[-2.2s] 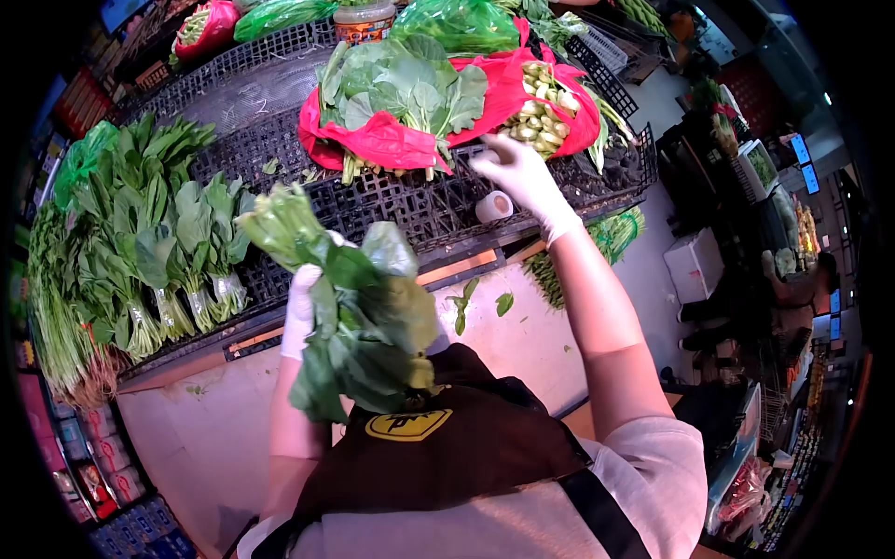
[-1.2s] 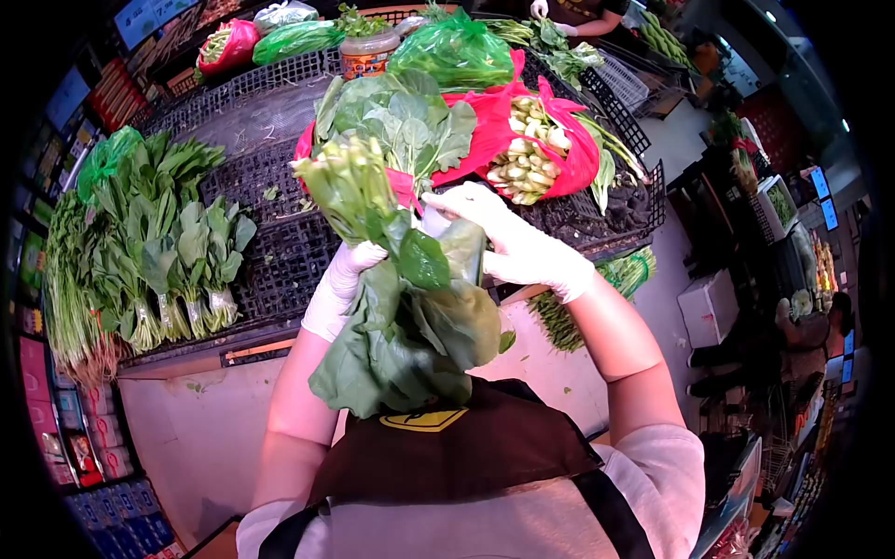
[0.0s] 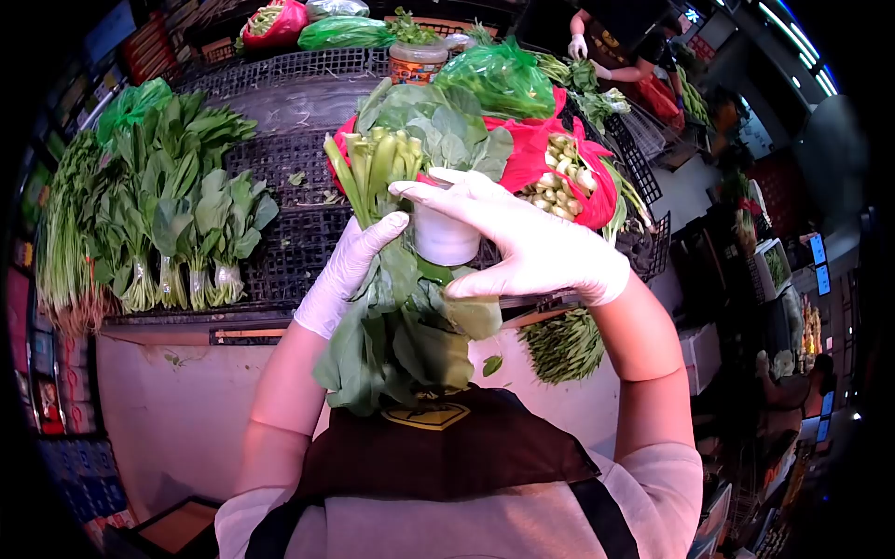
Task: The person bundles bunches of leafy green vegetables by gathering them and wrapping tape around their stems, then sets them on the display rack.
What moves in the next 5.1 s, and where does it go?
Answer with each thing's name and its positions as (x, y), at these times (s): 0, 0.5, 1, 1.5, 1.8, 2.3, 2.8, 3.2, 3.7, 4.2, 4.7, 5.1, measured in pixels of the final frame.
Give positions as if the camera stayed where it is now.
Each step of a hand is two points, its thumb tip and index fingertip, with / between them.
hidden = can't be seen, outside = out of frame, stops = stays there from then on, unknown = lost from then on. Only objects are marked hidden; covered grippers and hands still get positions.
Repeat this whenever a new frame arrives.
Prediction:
bunch of leafy greens: (396, 273) (379, 326) (349, 377) (334, 368) (398, 310) (428, 245) (369, 373) (358, 348) (430, 263) (488, 310) (425, 201) (332, 82)
roll of clear tape: (446, 232) (440, 217) (402, 248) (433, 248) (451, 248) (481, 248) (399, 239) (436, 232) (484, 225) hidden hidden hidden
left hand: (405, 216)/(410, 182) (432, 338)/(418, 308) (417, 378)/(407, 351) (400, 348)/(447, 271) (438, 287)/(388, 172) (451, 271)/(435, 210) (402, 367)/(391, 335) (386, 336)/(398, 303) (450, 271)/(433, 196) (504, 303)/(496, 236) (472, 264)/(499, 242) (250, 186)/(235, 162)
right hand: (455, 287)/(410, 183) (466, 254)/(432, 203) (442, 278)/(403, 223) (418, 287)/(403, 254) (425, 251)/(417, 220) (463, 263)/(463, 231) (433, 285)/(388, 218) (400, 275)/(394, 253) (458, 236)/(456, 218) (494, 245)/(495, 230) (457, 278)/(434, 260) (327, 132)/(335, 120)

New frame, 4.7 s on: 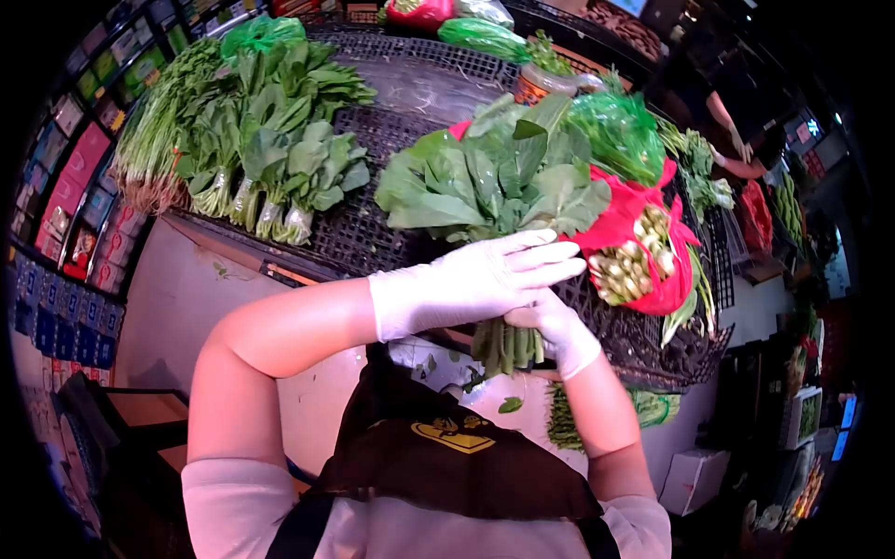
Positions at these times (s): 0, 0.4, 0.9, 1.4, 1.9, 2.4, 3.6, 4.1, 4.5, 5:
bunch of leafy greens: (496, 224) (449, 78) (331, 80) (341, 90) stops
red plastic bag: (459, 130) (459, 130) (459, 130) (459, 130) (499, 198) (438, 141) (449, 110) stops
bunch of leafy greens: hidden hidden hidden hidden hidden hidden (502, 168) (474, 148) (416, 144) (459, 153)
left hand: (521, 301)/(554, 290) (350, 148)/(344, 121) (322, 142)/(318, 143) (333, 137)/(327, 116) (485, 223)/(509, 168) (412, 179)/(418, 133) (513, 185)/(518, 194) (475, 184)/(485, 189) (435, 150)/(452, 153) (484, 181)/(489, 195)
right hand: (502, 309)/(489, 282) (434, 126)/(446, 117) (328, 122)/(335, 127) (348, 134)/(352, 141) (574, 242)/(571, 233) (540, 220)/(545, 217) (499, 214)/(512, 223) (460, 209)/(467, 198) (510, 207)/(524, 219) (469, 207)/(475, 205)

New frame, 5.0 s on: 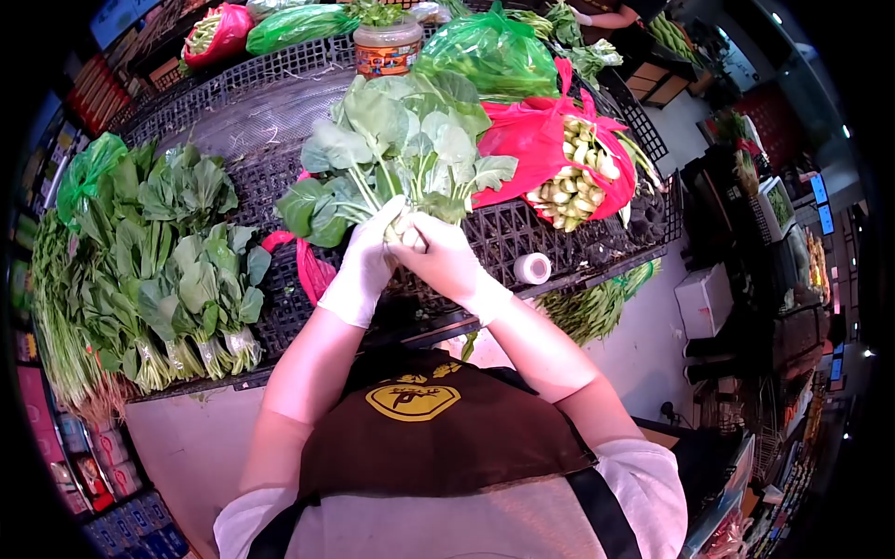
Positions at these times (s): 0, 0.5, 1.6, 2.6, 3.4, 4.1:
bunch of leafy greens: (350, 189) (312, 200) (288, 208) (326, 213) (248, 200) (252, 196)
left hand: (393, 201)/(406, 211) (363, 209)/(375, 206) (329, 216)/(342, 224) (367, 246)/(387, 227) (242, 232)/(275, 216) (255, 231)/(280, 217)
right hand: (396, 243)/(402, 237) (477, 187)/(476, 189) (402, 223)/(447, 199) (371, 246)/(394, 213) (390, 154)/(393, 159) (447, 223)/(456, 212)

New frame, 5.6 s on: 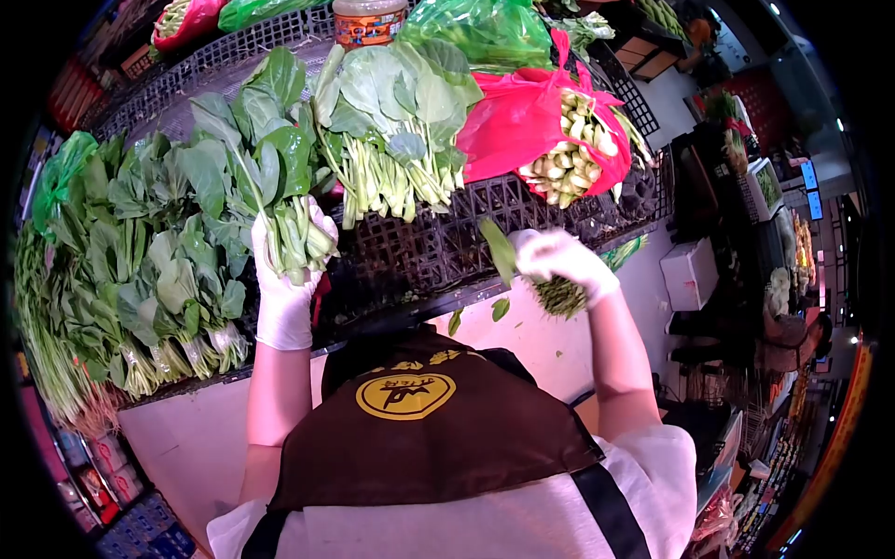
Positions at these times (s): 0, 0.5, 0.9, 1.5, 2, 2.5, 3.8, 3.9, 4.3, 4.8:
bunch of leafy greens: (268, 168) (294, 161) (285, 180) (292, 179) (262, 193) (274, 188) (273, 197) (274, 194) (273, 198) (264, 196)
left hand: (257, 211)/(291, 196) (288, 199)/(326, 188) (287, 211)/(323, 203) (309, 221)/(335, 215) (243, 241)/(276, 209) (250, 238)/(286, 208) (275, 230)/(304, 227) (273, 226)/(303, 218) (269, 226)/(297, 215) (259, 231)/(286, 219)
right hand: (523, 268)/(522, 267) (463, 209)/(476, 211) (460, 147)/(452, 156) (342, 222)/(349, 236) (436, 271)/(440, 266) (442, 271)/(450, 270) (462, 104)/(448, 108) (471, 93)/(457, 97) (411, 205)/(431, 180) (446, 107)/(457, 115)

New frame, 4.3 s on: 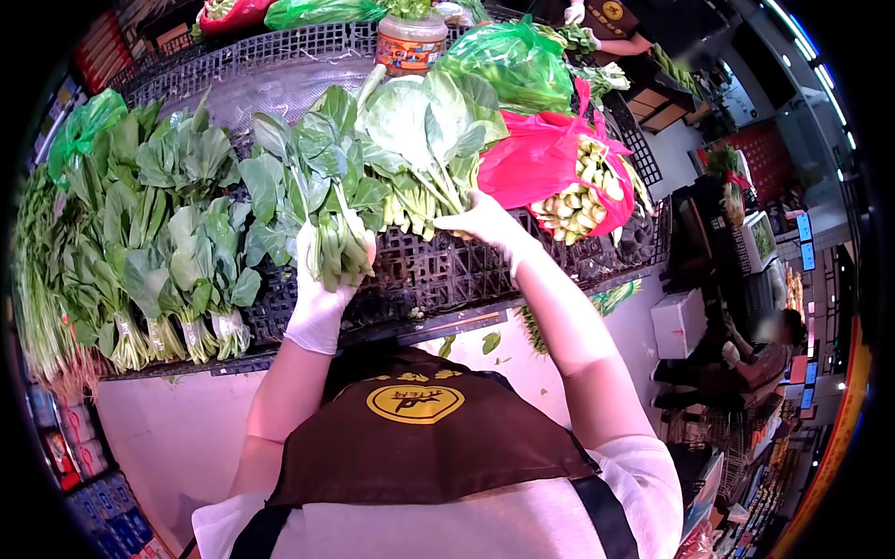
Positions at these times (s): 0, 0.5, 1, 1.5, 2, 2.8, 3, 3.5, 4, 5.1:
bunch of leafy greens: (315, 193) (305, 190) (303, 188) (336, 184) (375, 144) (440, 182) (462, 187) (498, 261) (535, 452) (511, 384)
left hand: (306, 218)/(335, 213) (294, 221)/(323, 215) (300, 220)/(336, 217) (345, 224)/(379, 214) (354, 201)/(402, 185) (409, 226)/(444, 213) (420, 215)/(455, 202) (478, 275)/(477, 279) (522, 445)/(546, 440) (495, 356)/(476, 352)
right hand: (437, 223)/(454, 204) (485, 138)/(492, 147) (536, 78)/(524, 79) (373, 237)/(388, 199) (395, 234)/(420, 191) (521, 231)/(521, 206) (522, 233)/(498, 210) (512, 326)/(489, 329) (523, 495)/(521, 496) (501, 348)/(490, 343)

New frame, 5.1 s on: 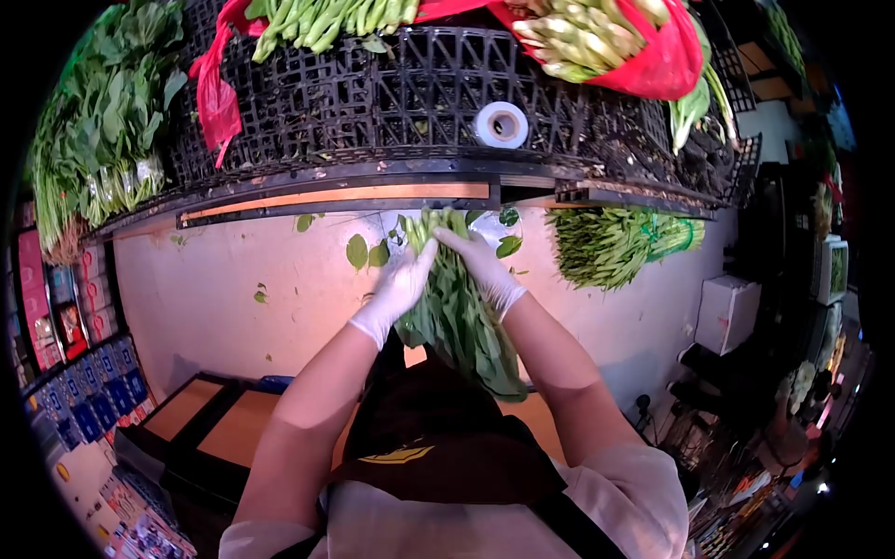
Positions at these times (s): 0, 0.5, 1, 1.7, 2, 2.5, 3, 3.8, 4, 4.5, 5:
roll of clear tape: (501, 126) (501, 126) (501, 126) (501, 126) (501, 126) (494, 116) (492, 91) outside outside outside (353, 8)
bunch of leafy greens: (450, 293) (450, 285) (479, 322) (402, 337) (226, 282) (175, 244) (215, 238) (80, 172) (162, 170) (49, 183) (118, 209)
left hand: (432, 243)/(422, 234) (433, 191)/(454, 203) (597, 277)/(494, 147) (492, 385)/(484, 123) (262, 234)/(260, 140) (112, 211)/(154, 141) (128, 204)/(194, 109) unknown
right hand: (437, 231)/(440, 224) (439, 197)/(444, 206) (533, 205)/(502, 173) (347, 202)/(455, 39) (190, 16)/(163, 39) (467, 124)/(496, 126) (499, 112)/(495, 54) unknown

